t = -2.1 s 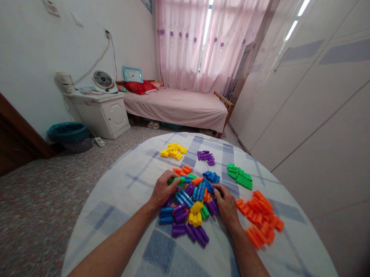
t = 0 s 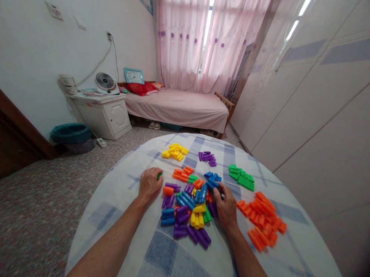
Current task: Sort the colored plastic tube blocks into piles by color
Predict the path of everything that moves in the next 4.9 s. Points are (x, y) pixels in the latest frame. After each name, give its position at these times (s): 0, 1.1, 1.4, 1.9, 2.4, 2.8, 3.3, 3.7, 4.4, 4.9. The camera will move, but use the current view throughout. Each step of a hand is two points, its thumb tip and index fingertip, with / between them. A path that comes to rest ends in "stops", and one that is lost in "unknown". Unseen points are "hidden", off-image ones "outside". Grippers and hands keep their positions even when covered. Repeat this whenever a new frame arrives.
green tube block: (193, 179) (193, 179) (197, 178) (196, 177) (178, 167) (157, 171) stops
left hand: (161, 177)/(164, 174) (185, 177)/(191, 176) (194, 181)/(197, 178) (196, 180)/(197, 175) (179, 162)/(178, 162) (158, 169)/(157, 167) (175, 175)/(180, 168) (185, 179)/(188, 174) (174, 195)/(178, 191) (175, 222)/(176, 207)

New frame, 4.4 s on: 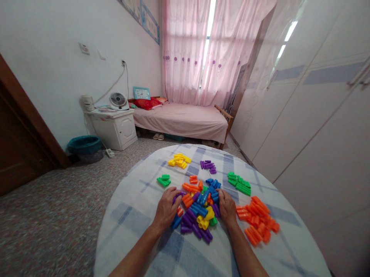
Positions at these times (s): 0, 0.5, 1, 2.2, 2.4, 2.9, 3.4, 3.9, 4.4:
blue tube block: (176, 222) (175, 217) (173, 216) (175, 223) (159, 214) (158, 208) (161, 215) stops
orange tube block: (180, 212) (180, 210) (178, 206) (205, 222) (216, 232) (224, 243) stops
blue tube block: (198, 210) (198, 210) (198, 210) (198, 210) (198, 210) (198, 210) (198, 210) (204, 206) (198, 198)
left hand: (181, 196)/(183, 193) (181, 219)/(181, 207) (176, 219)/(179, 208) (176, 215)/(179, 212) (161, 208)/(163, 204) (161, 202)/(162, 197) (190, 214)/(199, 208) (202, 210)/(205, 198) (192, 200)/(194, 196)

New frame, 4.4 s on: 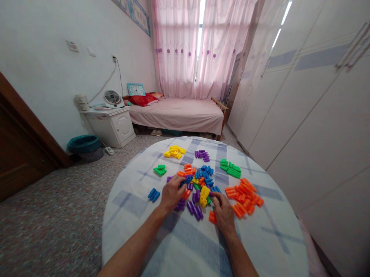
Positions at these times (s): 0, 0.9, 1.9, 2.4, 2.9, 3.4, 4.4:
blue tube block: (154, 195) (154, 195) (154, 195) (154, 195) (157, 193) (156, 188) (155, 196)
blue tube block: (187, 180) (150, 192) stops
blue tube block: hidden (198, 174) (191, 171) (154, 186) hidden hidden (151, 186)
left hand: (184, 185)/(186, 181) (170, 187)/(169, 179) (186, 171)/(189, 168) (148, 183)/(151, 182) (164, 193)/(161, 181) (161, 187)/(161, 179) (197, 190)/(201, 191)

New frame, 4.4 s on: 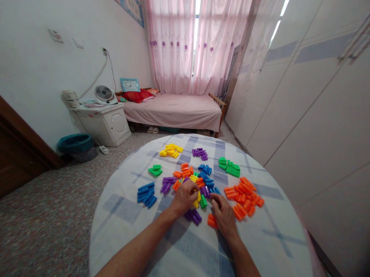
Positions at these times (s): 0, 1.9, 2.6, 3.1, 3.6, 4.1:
yellow tube block: (197, 195) (163, 152) (163, 152) hidden hidden hidden
yellow tube block: (196, 203) (196, 203) (197, 196) (169, 155) (162, 154) (162, 154)
left hand: (195, 192)/(199, 192) (182, 166)/(185, 165) (193, 191)/(196, 192) (167, 152)/(169, 151) (176, 184)/(176, 176) (191, 212)/(188, 186)

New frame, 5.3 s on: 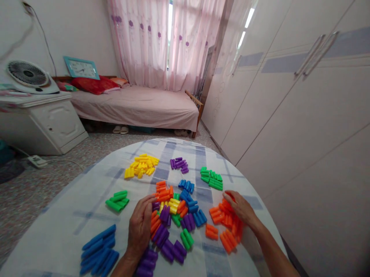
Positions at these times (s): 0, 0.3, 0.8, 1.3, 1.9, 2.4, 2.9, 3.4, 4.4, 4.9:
green tube block: hidden (176, 196) (176, 196) (176, 196) (176, 196) (176, 195) (182, 189) (208, 170) (205, 171) hidden
green tube block: (176, 220) (176, 220) (176, 220) (176, 220) (176, 220) (176, 220) (176, 220) (176, 220) (184, 193) (205, 176)
pile of green tube blocks: (212, 178) (212, 178) (200, 171) (191, 169) (194, 172) stops
left hand: (150, 204)/(157, 198) (143, 204)/(150, 198) (143, 199)/(151, 194) (143, 199)/(152, 195) stops
right hand: (226, 193)/(224, 192) (219, 186)/(225, 174) (202, 176)/(208, 166) (192, 174)/(192, 164) (177, 168)/(179, 160) (177, 199)/(174, 195) (188, 188)/(185, 186) (207, 171)/(206, 167) (187, 200)/(185, 186) (201, 179)/(203, 169)

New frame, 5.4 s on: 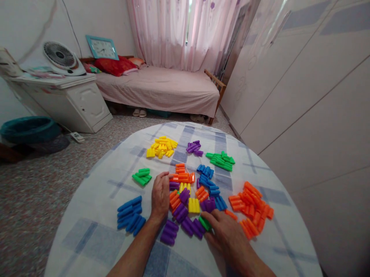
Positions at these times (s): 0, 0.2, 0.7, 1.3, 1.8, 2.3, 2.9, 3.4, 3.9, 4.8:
green tube block: (205, 223) (208, 222) (224, 162) (224, 164) hidden hidden hidden hidden hidden hidden
purple tube block: (209, 205) (209, 205) (209, 205) (209, 205) (210, 178) (203, 148) stops
purple tube block: (204, 207) (204, 207) (204, 207) (204, 207) (204, 207) (204, 207) (204, 208) (207, 195) (180, 191) (159, 239)
left hand: (166, 177)/(174, 176) (165, 178)/(173, 177) (166, 177)/(173, 176) (164, 177)/(173, 176) (164, 177)/(173, 176) (165, 177)/(174, 176) (160, 178)/(169, 175) (167, 184)/(173, 179) (182, 188)/(188, 186) (158, 234)/(162, 216)
right hand: (212, 233)/(201, 217) (215, 228)/(204, 219) (225, 162)/(224, 161) (208, 214)/(206, 199) (211, 180)/(209, 172) (202, 149)/(203, 146) (207, 209)/(205, 203) (206, 201)/(205, 195) (188, 199)/(186, 190) (201, 186)/(198, 186)

